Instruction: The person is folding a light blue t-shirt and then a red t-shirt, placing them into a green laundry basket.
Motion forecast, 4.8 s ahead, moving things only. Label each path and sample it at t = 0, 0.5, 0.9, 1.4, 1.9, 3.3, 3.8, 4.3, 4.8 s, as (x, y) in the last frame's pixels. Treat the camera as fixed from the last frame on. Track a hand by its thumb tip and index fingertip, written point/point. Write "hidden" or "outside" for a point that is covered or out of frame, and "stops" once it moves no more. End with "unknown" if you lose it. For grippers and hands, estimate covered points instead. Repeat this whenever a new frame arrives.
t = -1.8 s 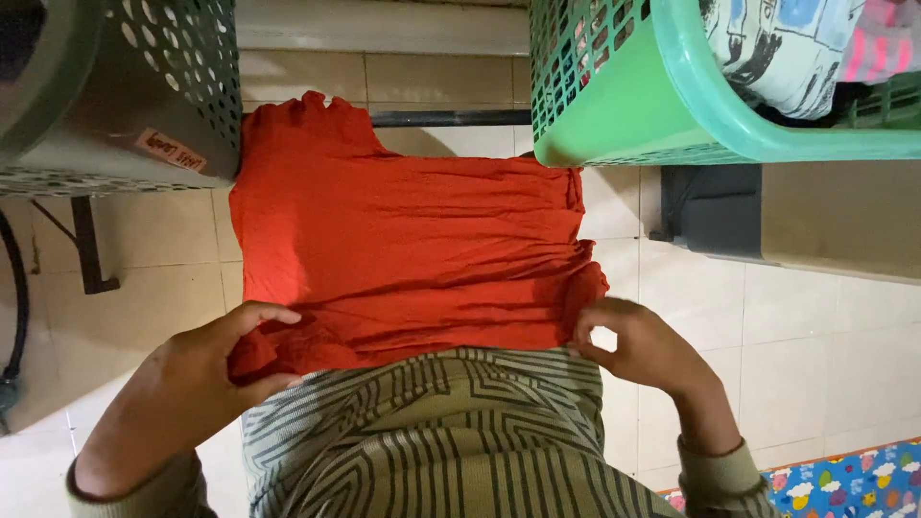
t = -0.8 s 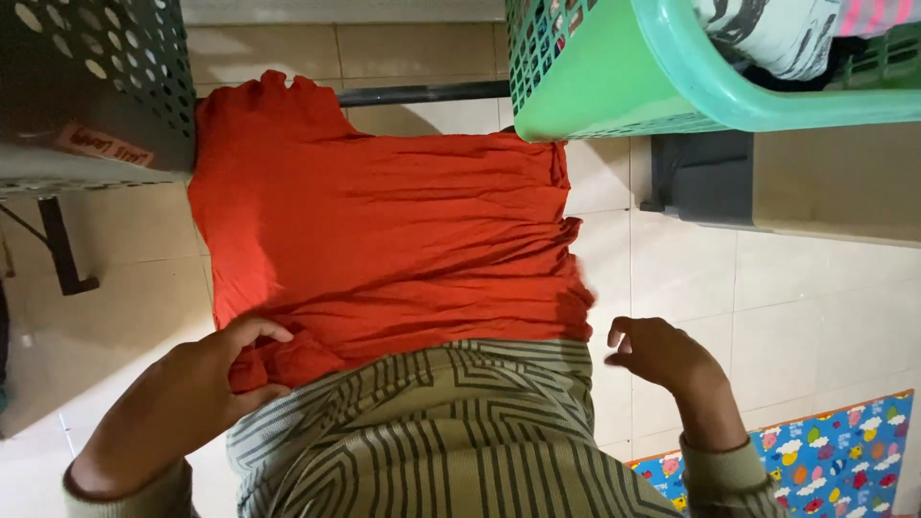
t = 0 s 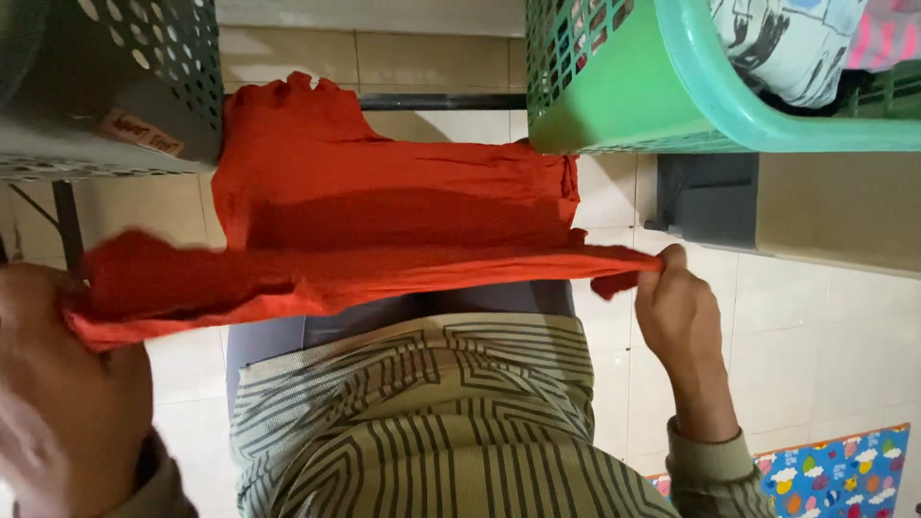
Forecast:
red t-shirt: (389, 230) (385, 251) (392, 295) (412, 270) (400, 211) (369, 247) (372, 210) (363, 226) (380, 242)
left hand: (126, 275)/(81, 302) (77, 384)/(115, 307) (249, 484)/(266, 386) (291, 180)/(262, 152) (280, 115)/(257, 81) (215, 407)/(228, 391) (240, 304)/(222, 284) (152, 339)/(162, 331) (202, 373)/(208, 360)
right hand: (656, 270)/(654, 274) (752, 308)/(793, 270) (620, 399)/(609, 370) (539, 210)/(562, 212) (564, 165)/(582, 156) (598, 324)/(597, 332) (565, 287)/(553, 267) (609, 293)/(602, 291) (581, 322)/(571, 313)

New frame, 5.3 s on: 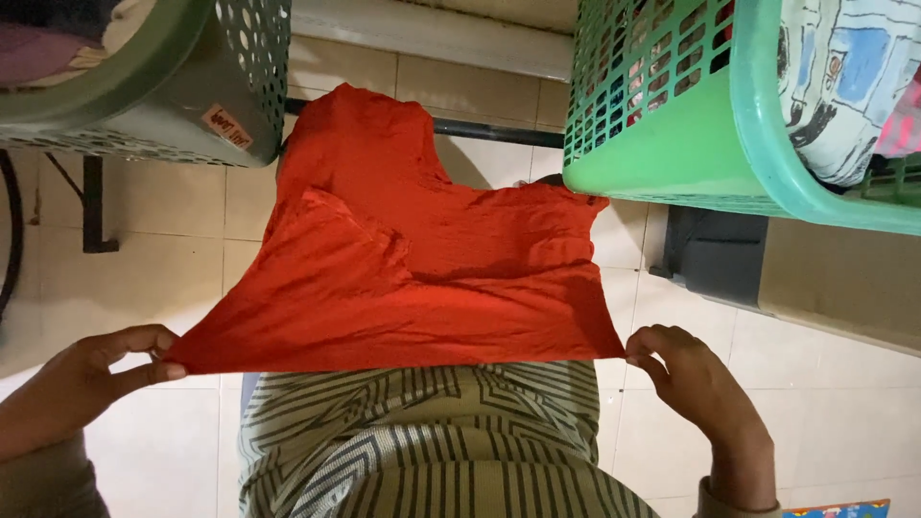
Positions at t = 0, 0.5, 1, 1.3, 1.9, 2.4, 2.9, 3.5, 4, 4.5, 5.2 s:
red t-shirt: (420, 262) (420, 265) (420, 259) (422, 259) (422, 259) (418, 261) (387, 257) (392, 273) (382, 257) (381, 255) (396, 256)
left hand: (187, 365)/(180, 375) (207, 343)/(204, 333) (427, 386)/(445, 351) (418, 397)/(453, 353) (416, 398)/(453, 354) (419, 393)/(452, 355) (334, 343)/(335, 320) (254, 335)/(241, 330) (241, 363)/(238, 354) (211, 345)/(221, 317) (407, 358)/(391, 292)
right hand: (636, 358)/(632, 359) (600, 374)/(602, 380) (452, 292)/(452, 282) (447, 289)/(450, 288) (455, 264)/(468, 263) (525, 259)/(544, 262) (391, 286)/(379, 273) (307, 223)/(310, 202) (381, 348)/(360, 357) (411, 307)/(396, 307) (411, 255)/(401, 237)

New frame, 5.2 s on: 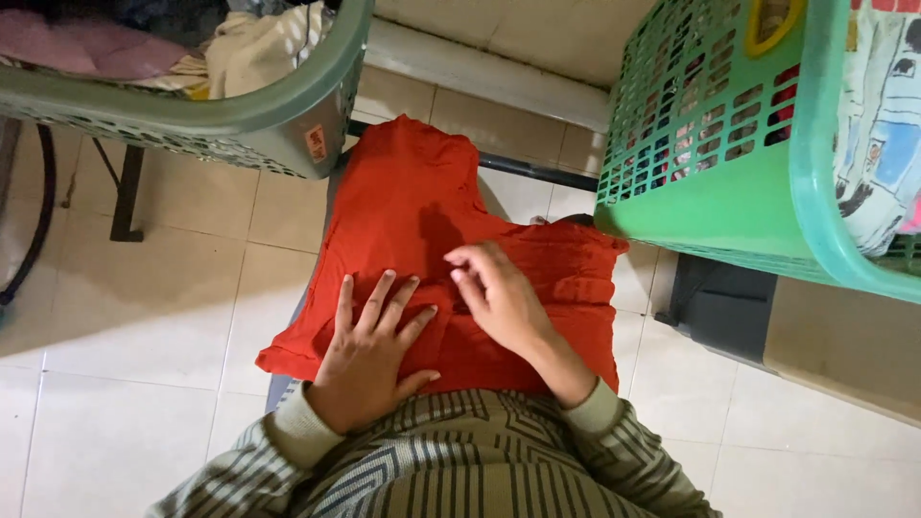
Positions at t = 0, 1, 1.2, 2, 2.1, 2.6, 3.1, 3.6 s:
red t-shirt: (443, 276) (478, 281) (477, 282) (471, 322) (473, 322) (464, 327) (453, 328) (449, 313)
left hand: (443, 376)/(432, 310) (408, 141)/(409, 111) (403, 142)/(398, 107) (378, 337)/(386, 281) (385, 324)/(389, 285) (345, 376)/(352, 353) (274, 217)/(279, 221) (282, 198)/(297, 218)
right hand: (456, 277)/(448, 259) (630, 252)/(626, 245) (625, 256)/(631, 239) (635, 340)/(643, 337) (643, 338)/(647, 329) (654, 379)/(650, 378) (608, 314)/(603, 299) (622, 294)/(615, 292)

